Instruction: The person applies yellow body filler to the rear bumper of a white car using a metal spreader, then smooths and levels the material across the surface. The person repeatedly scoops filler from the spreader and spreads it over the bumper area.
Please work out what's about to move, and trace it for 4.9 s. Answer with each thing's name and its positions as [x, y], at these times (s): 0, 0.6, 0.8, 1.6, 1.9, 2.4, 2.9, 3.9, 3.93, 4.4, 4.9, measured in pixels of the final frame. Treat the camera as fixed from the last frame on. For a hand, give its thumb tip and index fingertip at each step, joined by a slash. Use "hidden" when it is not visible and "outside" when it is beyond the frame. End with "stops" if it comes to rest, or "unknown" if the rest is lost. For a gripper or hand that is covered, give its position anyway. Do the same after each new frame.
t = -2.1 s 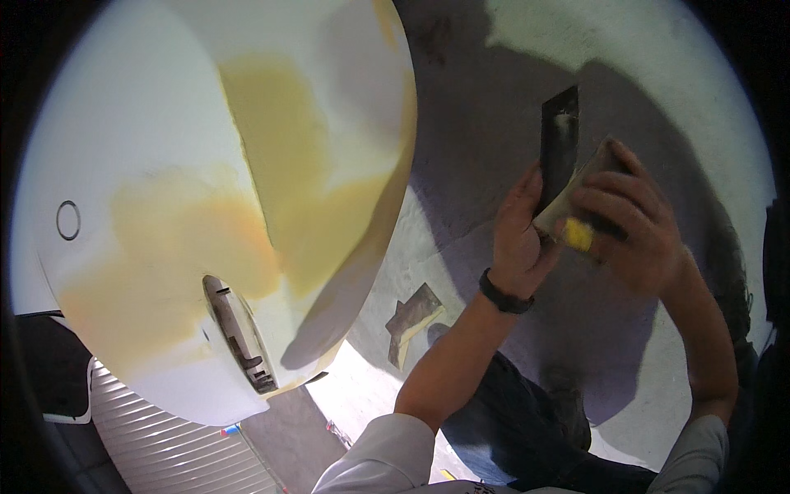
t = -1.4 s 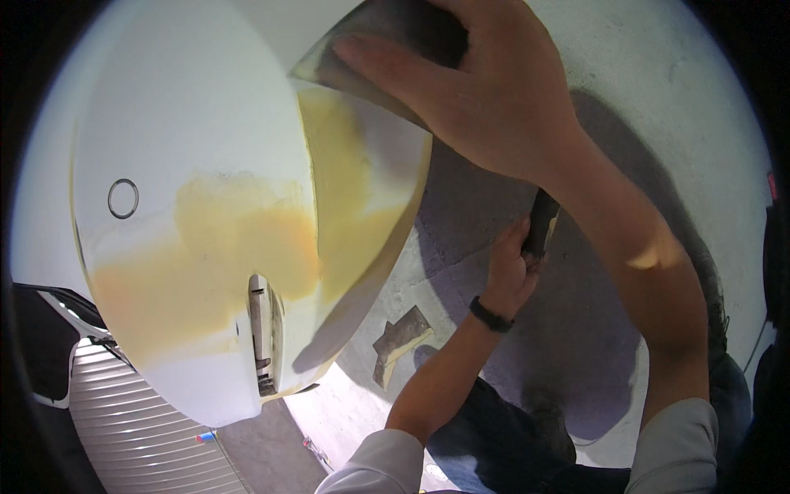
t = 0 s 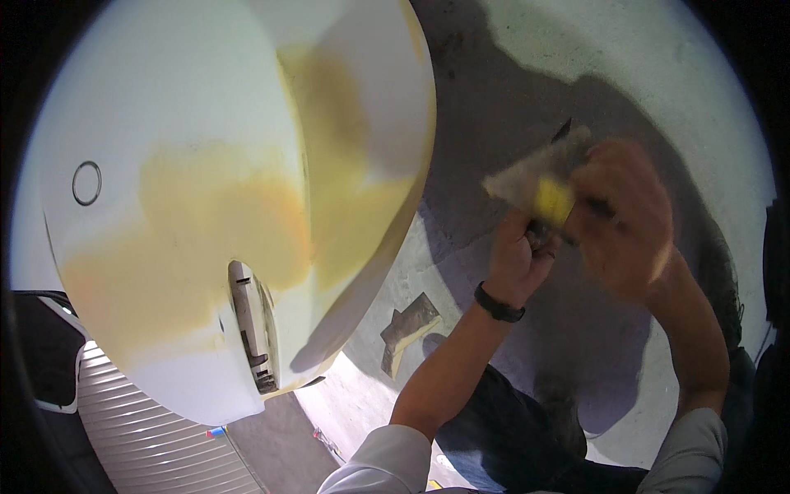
metal spreader with black grip: [543, 183] [555, 93] [335, 52] [333, 53] [343, 105] [367, 228] [353, 32] [380, 260] [385, 259] [348, 35] [366, 169]
dark rectangular metal filler plate: [547, 204] [545, 170] [553, 164] [582, 142] [570, 166] [564, 190] [584, 152] [570, 191] [570, 189] [591, 157] [571, 199]
left hand: [523, 206]/[543, 191] [532, 188]/[543, 191] [560, 193]/[568, 190] [546, 211]/[549, 188] [533, 211]/[547, 199] [540, 197]/[547, 222] [564, 226]/[559, 196] [543, 198]/[553, 215] [545, 198]/[557, 213] [551, 213]/[557, 187] [543, 206]/[555, 227]
right hand: [560, 232]/[565, 208] [582, 129]/[575, 113] [432, 119]/[409, 92] [393, 65]/[363, 46] [395, 130]/[361, 106] [372, 275]/[368, 265] [427, 55]/[396, 30] [388, 296]/[372, 283] [400, 296]/[383, 283] [414, 60]/[380, 37] [376, 216]/[359, 202]

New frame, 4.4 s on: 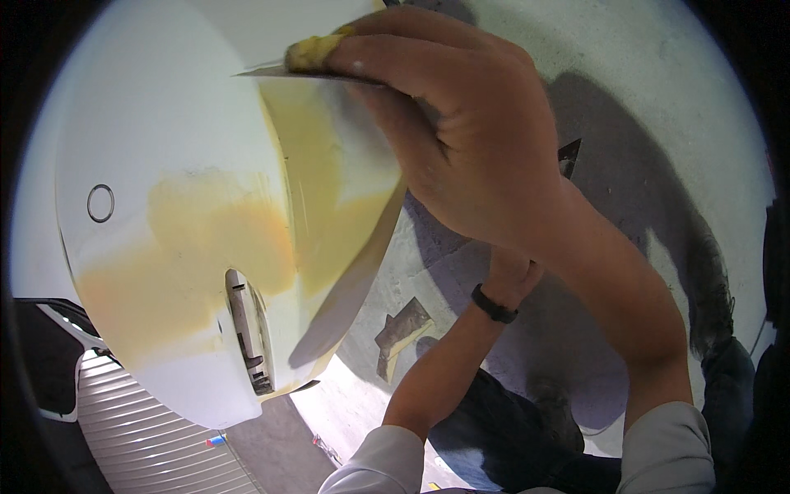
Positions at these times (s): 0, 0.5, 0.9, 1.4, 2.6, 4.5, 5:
metal spreader with black grip: [315, 74] [340, 191] [358, 266] [323, 58] [593, 153] [425, 35] [419, 61]
dark rectangular metal filler plate: [569, 161] [549, 204] [557, 199] [541, 224] [543, 202] [512, 231] [507, 244]
left hand: [529, 217]/[536, 191] [521, 211]/[533, 231] [530, 208]/[540, 224] [525, 210]/[543, 206] [513, 205]/[539, 197] [496, 239]/[490, 221] [488, 255]/[485, 241]
right hand: [376, 91]/[342, 74] [350, 233]/[334, 222] [372, 296]/[365, 284] [320, 57]/outside [580, 172]/[593, 137] [437, 44]/[421, 26] [431, 67]/[413, 54]

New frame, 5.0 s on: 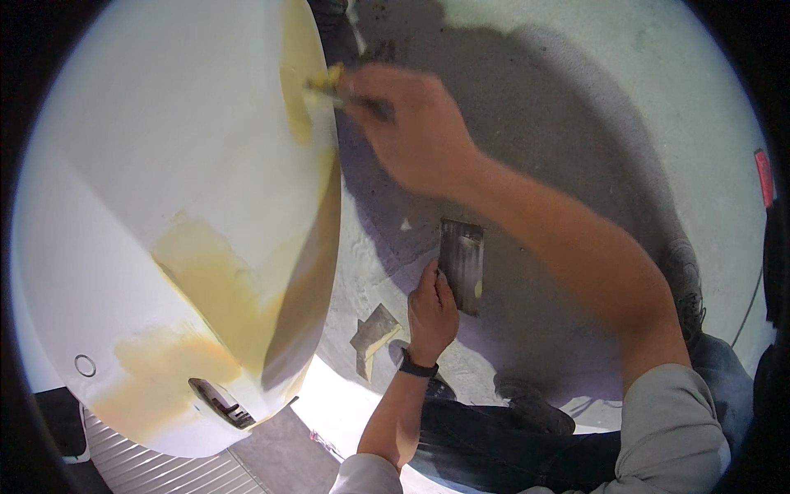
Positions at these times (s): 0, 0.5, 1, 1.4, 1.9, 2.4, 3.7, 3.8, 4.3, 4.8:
metal spreader with black grip: [343, 98] [328, 153] [307, 78] [358, 84] [350, 163] [317, 73] [313, 45] [323, 67] [381, 141] [474, 255]
dark rectangular metal filler plate: [462, 264] [476, 287] [484, 265] [502, 264] [515, 265] [509, 275] [523, 271] [521, 278] [523, 275] [462, 198]
left hand: [442, 278]/[438, 261] [457, 278]/[456, 262] [461, 278]/[462, 266] [481, 270]/[480, 253] [497, 273]/[498, 256] [488, 275]/[487, 258] [501, 275]/[502, 257] [500, 276]/[502, 259] [505, 277]/[504, 249] [442, 250]/[464, 230]
right hand: [356, 104]/[336, 90] [340, 167]/[315, 144] [319, 99]/[292, 78] [366, 102]/[343, 80] [364, 173]/[338, 146] [334, 95]/[305, 72] [338, 64]/[307, 40] [337, 85]/[306, 57] [403, 166]/[375, 144] [491, 301]/[476, 298]

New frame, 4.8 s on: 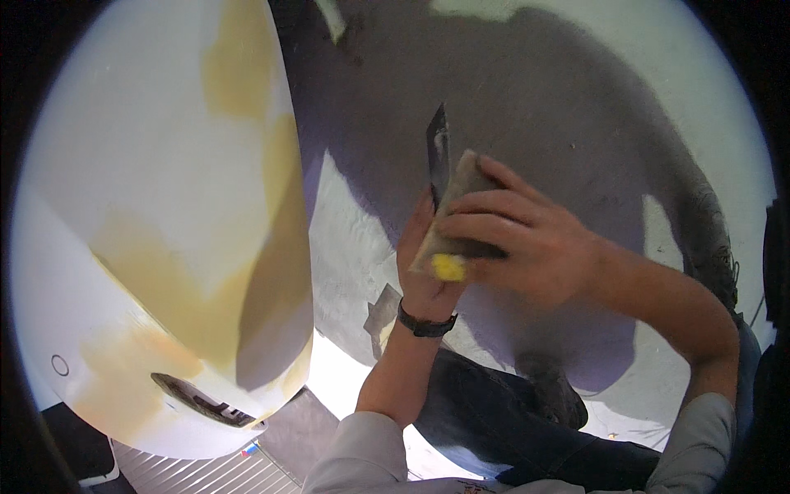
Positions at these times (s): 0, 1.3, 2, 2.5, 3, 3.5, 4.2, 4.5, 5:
metal spreader with black grip: [457, 220] hidden outside outside outside outside outside [480, 490] outside
dark rectangular metal filler plate: [438, 158] [628, 136] [391, 447] [329, 471] [362, 492] [391, 446] [392, 458] [386, 448] [378, 468]
left hand: [421, 219]/[447, 194] [564, 162]/[563, 113] [362, 445]/[402, 416] [306, 462]/[304, 442] [166, 447]/[102, 411] [140, 423]/[55, 388] [186, 421]/[87, 372] [181, 397]/[74, 350] [228, 429]/[141, 387]

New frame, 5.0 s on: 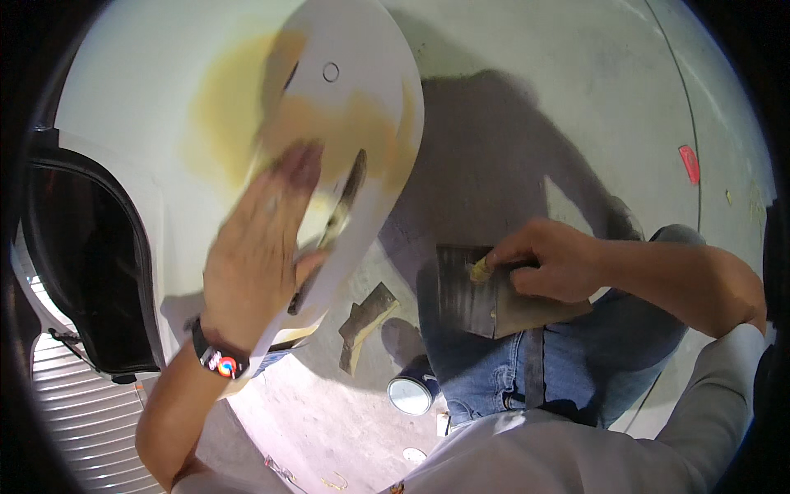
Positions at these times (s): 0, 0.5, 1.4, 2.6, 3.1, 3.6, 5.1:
metal spreader with black grip: [533, 306] [534, 280] [531, 202] [555, 275] [550, 265] [578, 182] [521, 267]
dark rectangular metal filler plate: [469, 290] [470, 271] [491, 273] [464, 245] [470, 224] [559, 249] [510, 272]
left hand: [329, 261]/[310, 162] [344, 318]/[336, 250] [462, 297]/[475, 279] [454, 271]/[451, 253] [450, 256]/[446, 230] [516, 280]/[543, 253] [483, 277]/[503, 266]
right hand: [517, 278]/[491, 266] [519, 258]/[492, 247] [515, 172]/[504, 169] [559, 266]/[554, 238] [564, 303]/[559, 303] [610, 240]/[586, 234] [518, 477]/[514, 473]

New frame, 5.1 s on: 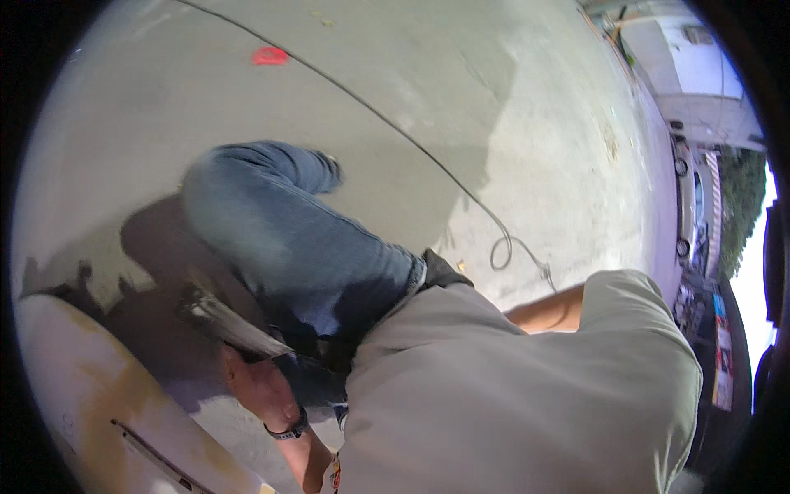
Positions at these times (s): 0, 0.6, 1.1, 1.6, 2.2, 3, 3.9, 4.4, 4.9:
metal spreader with black grip: [232, 316] hidden hidden hidden [228, 168] [165, 148] hidden hidden hidden
dark rectangular metal filler plate: [232, 329] [264, 305] [278, 308] [258, 332] [234, 324] [170, 267] hidden hidden hidden
left hand: [225, 358]/[227, 332] [264, 341]/[277, 319] [275, 342]/[277, 310] [258, 364]/[252, 325] [250, 351]/[248, 320] [199, 314]/[180, 305] unknown
right hand: [491, 336]/[486, 338] [411, 249]/[404, 245] [368, 206]/[361, 202] [348, 115]/[341, 127] [213, 152]/[202, 159] [158, 152]/[168, 151] unknown

